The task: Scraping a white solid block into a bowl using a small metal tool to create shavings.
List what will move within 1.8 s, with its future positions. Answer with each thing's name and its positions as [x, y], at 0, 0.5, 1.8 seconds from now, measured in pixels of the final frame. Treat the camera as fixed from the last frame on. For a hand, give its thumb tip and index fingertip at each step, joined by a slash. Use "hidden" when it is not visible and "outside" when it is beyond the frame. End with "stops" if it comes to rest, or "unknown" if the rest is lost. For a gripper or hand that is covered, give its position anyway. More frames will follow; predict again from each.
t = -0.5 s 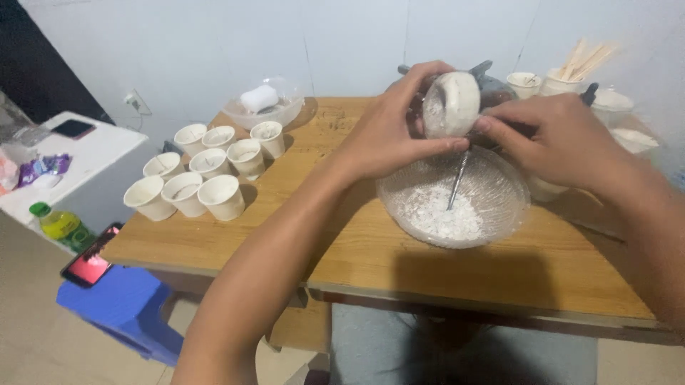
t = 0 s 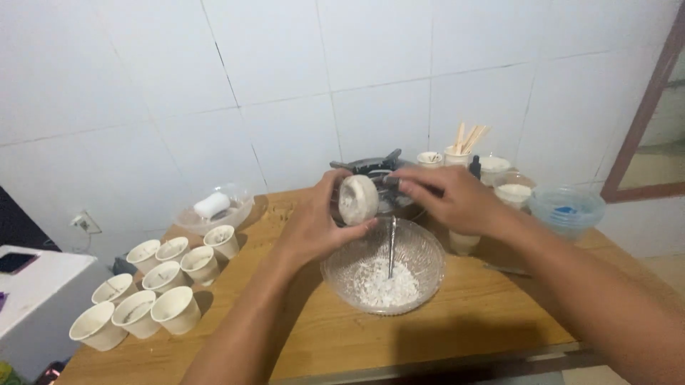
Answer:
small metal scraping tool: [389, 182] [373, 214] [377, 213]
left hand: [376, 229]/[352, 177] [373, 234]/[359, 179] [379, 240]/[363, 187]
right hand: [402, 186]/[387, 179] [381, 219]/[371, 183] [390, 219]/[373, 191]

